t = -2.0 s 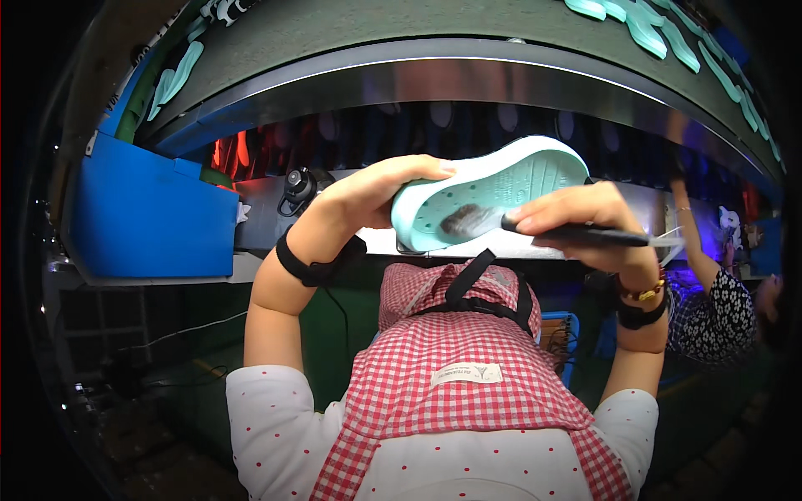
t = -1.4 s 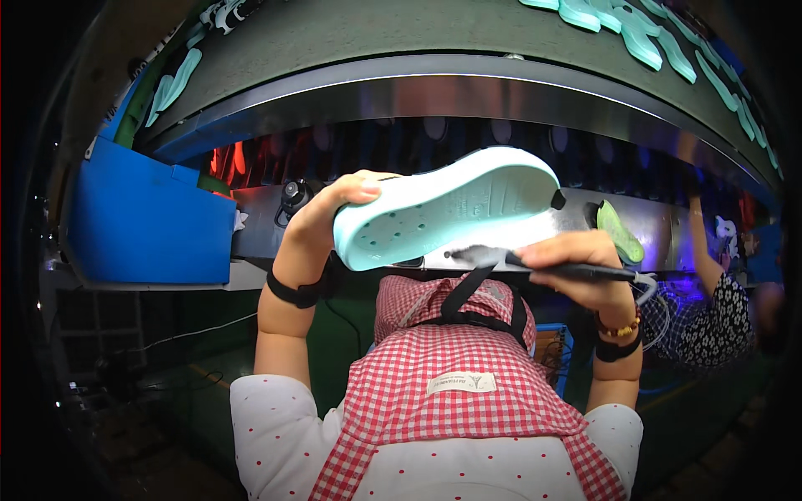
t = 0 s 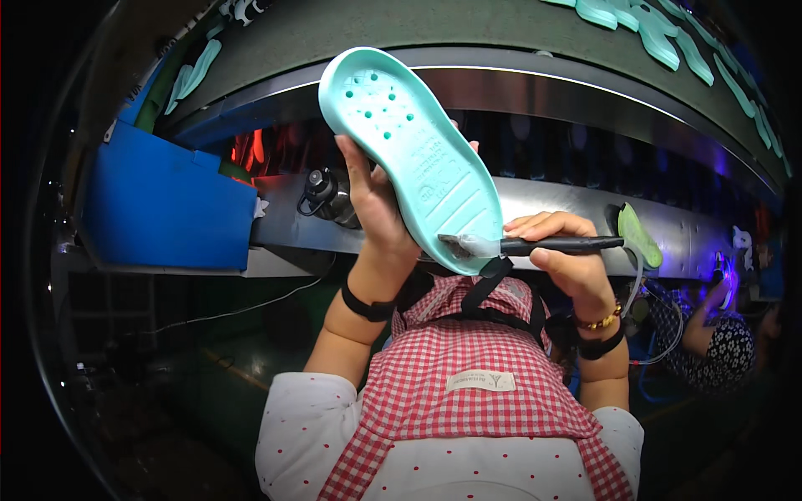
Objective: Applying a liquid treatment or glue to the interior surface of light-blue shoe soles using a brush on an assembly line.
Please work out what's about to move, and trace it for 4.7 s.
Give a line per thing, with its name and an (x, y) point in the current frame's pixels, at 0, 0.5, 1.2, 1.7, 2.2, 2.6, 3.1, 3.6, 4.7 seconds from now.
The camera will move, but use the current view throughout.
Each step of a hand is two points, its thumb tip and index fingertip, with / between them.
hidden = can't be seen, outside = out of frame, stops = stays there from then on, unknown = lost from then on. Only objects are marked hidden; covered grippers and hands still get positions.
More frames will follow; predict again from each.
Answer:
black-handled glue brush: (531, 245) (509, 254) (541, 269) (572, 259) (564, 226) (586, 203) (605, 241) (597, 216) (553, 180)
light-blue shoe sole: (416, 160) (437, 117) (500, 184) (482, 204) (448, 193) (229, 47) hidden hidden (223, 43)
light-blue shoe sole: hidden hidden hidden hidden outside outside (437, 5) (429, 68) (516, 214)
left hand: (328, 145)/(424, 106) (385, 148)/(451, 124) (464, 156)/(498, 171) (464, 184)/(488, 192) (438, 183)/(475, 184) (210, 87)/(230, 65) outside (341, 65)/(338, 49) (459, 176)/(524, 180)
right hand: (534, 258)/(526, 238) (506, 263)/(499, 241) (532, 282)/(515, 268) (562, 271)/(543, 256) (546, 228)/(543, 207) (600, 207)/(590, 191) (600, 248)/(605, 232) (595, 218)/(592, 204) (546, 179)/(542, 168)

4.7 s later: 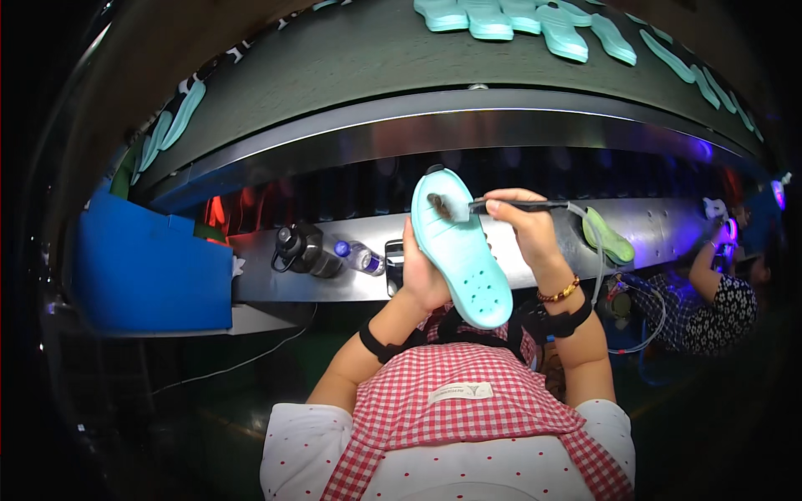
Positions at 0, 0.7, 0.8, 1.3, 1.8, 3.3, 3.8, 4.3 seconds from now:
black-handled glue brush: (497, 205) (469, 261) (483, 238) (492, 273) (475, 250) (484, 247) (480, 300) (468, 290)
light-blue shoe sole: (460, 248) (424, 242) (420, 238) (365, 211) (401, 183) (417, 235) (398, 240) (368, 219)
left hand: (409, 218)/(470, 211) (368, 215)/(432, 195) (364, 211)/(427, 191) (298, 221)/(369, 170) (356, 224)/(416, 195) (368, 204)/(440, 190) (343, 222)/(409, 200) (305, 213)/(376, 171)
right hand: (491, 206)/(486, 197) (455, 274)/(448, 257) (470, 250)/(463, 233) (487, 293)/(481, 274) (476, 256)/(468, 245) (479, 252)/(476, 235) (471, 302)/(462, 290) (465, 297)/(455, 279)

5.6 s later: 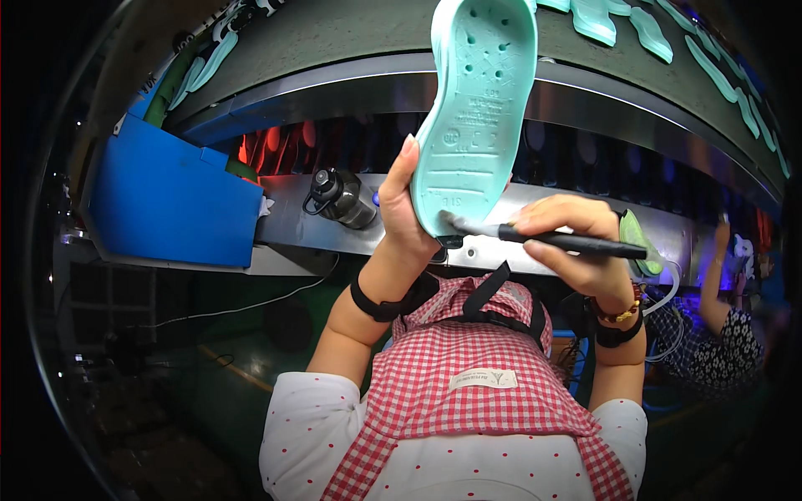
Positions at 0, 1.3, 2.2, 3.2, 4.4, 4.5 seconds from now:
black-handled glue brush: (541, 238) (601, 174) (607, 212) (666, 232) (670, 254) (668, 250)
light-blue shoe sole: (474, 115) (503, 191) (242, 41) stops
light-blue shoe sole: hidden outside outside (522, 151) (558, 244) (549, 242)
left hand: (405, 138)/(468, 122) (467, 175)/(504, 179) outside (463, 180)/(462, 161) (500, 255)/(505, 232) (495, 258)/(498, 235)
right hand: (527, 261)/(522, 244) (581, 177)/(575, 164) (602, 218)/(604, 199) (670, 241)/(673, 230) (672, 267)/(676, 259) (671, 260)/(675, 251)

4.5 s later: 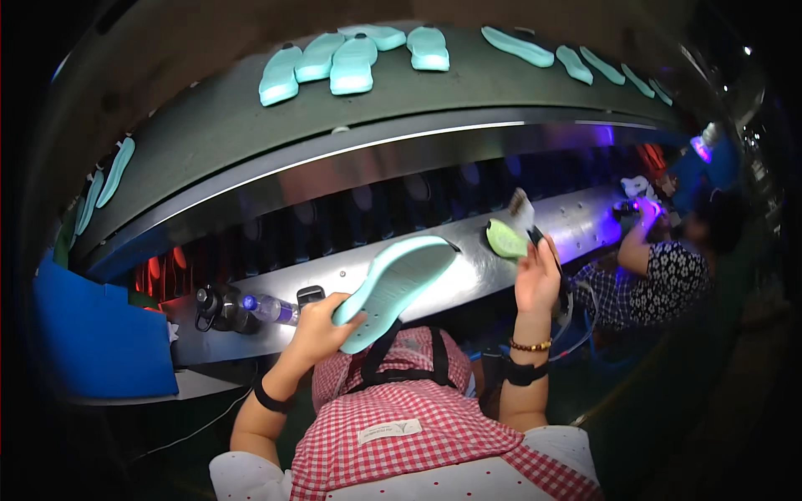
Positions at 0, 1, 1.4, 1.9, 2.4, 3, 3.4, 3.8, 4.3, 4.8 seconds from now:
black-handled glue brush: (538, 238) (367, 238) (342, 279) (342, 273) (360, 294) (371, 270) (376, 281) (384, 308) (383, 312) (381, 293)
light-blue shoe sole: (392, 288) (314, 282) (300, 266) (288, 261) (249, 240) (239, 230) (294, 219) (314, 264) (274, 270) (267, 270)
left hand: (359, 320)/(354, 299) (286, 268)/(334, 246) (274, 266)/(308, 238) (263, 252)/(314, 227) (220, 257)/(269, 211) (198, 248)/(262, 198) (277, 246)/(310, 229) (301, 257)/(340, 254) (255, 271)/(298, 250) (242, 251)/(303, 234)
right hand: (544, 245)/(546, 235) (363, 240)/(358, 230) (337, 286)/(329, 273) (334, 291)/(325, 276) (362, 311)/(345, 294) (370, 287)/(359, 271) (368, 300)/(355, 285) (380, 324)/(362, 313) (389, 318)/(375, 310) (386, 313)/(376, 290)

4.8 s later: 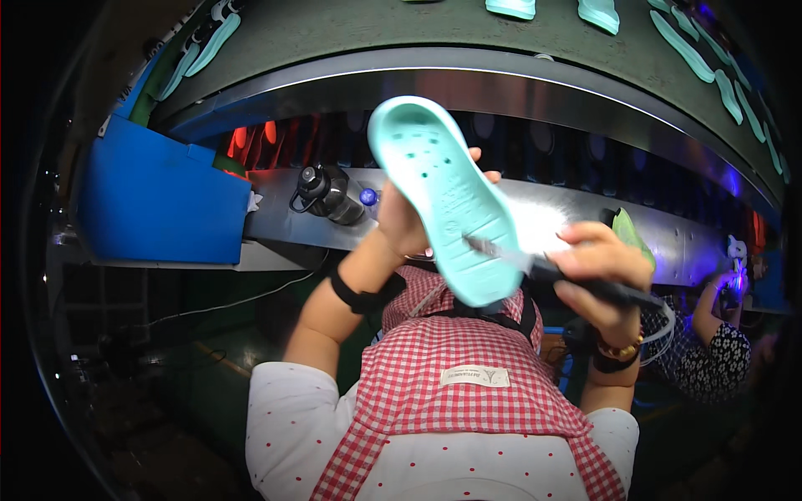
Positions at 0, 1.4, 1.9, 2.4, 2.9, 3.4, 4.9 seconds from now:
black-handled glue brush: (561, 273) (529, 258) (514, 263) (529, 291) (560, 286) (577, 205) (591, 205)
light-blue shoe sole: (447, 200) (419, 190) (447, 146) (474, 132) (505, 227) (500, 199) (230, 27)
light-blue shoe sole: outside outside outside outside outside outside (342, 89)
left hand: (393, 154)/(469, 157) (346, 159)/(431, 125) (396, 161)/(459, 139) (419, 130)/(482, 128) (492, 196)/(510, 206) (471, 183)/(511, 175) (340, 153)/(357, 124)
right hand: (555, 294)/(560, 270) (532, 279)/(527, 257) (510, 268)/(506, 248) (522, 295)/(515, 275) (556, 287)/(539, 278) (572, 206)/(564, 192) (595, 214)/(593, 191)

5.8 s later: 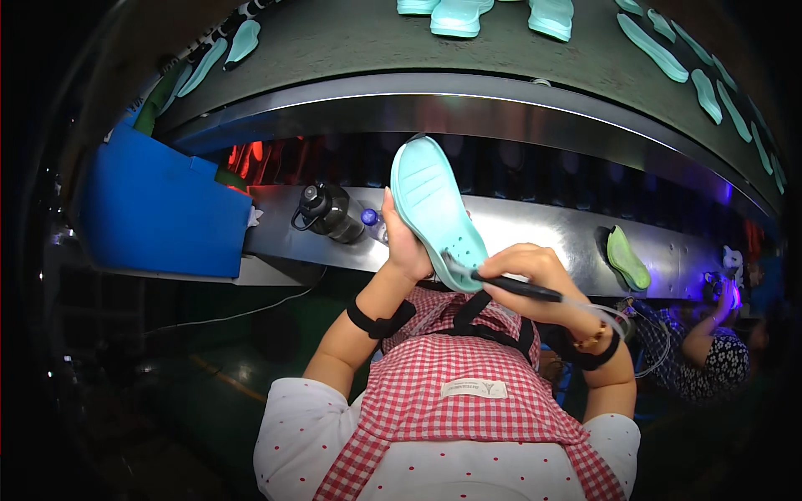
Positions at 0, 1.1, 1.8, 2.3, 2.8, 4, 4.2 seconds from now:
black-handled glue brush: (504, 282) (528, 277) (550, 286) (568, 290) (545, 259) (527, 296) (533, 262)
light-blue shoe sole: (436, 213) (421, 185) (519, 217) (495, 239) (461, 220) (442, 181) (462, 163)
left hand: (393, 187)/(452, 180) (342, 170)/(439, 142) (469, 200)/(505, 214) (447, 213)/(473, 229) (396, 173)/(474, 168) (356, 160)/(448, 126) (388, 156)/(453, 139)
right hand: (492, 277)/(489, 263) (525, 282)/(520, 262) (544, 307)/(531, 289) (566, 292)/(559, 278) (538, 272)/(538, 251) (519, 313)/(514, 294) (535, 272)/(529, 254)

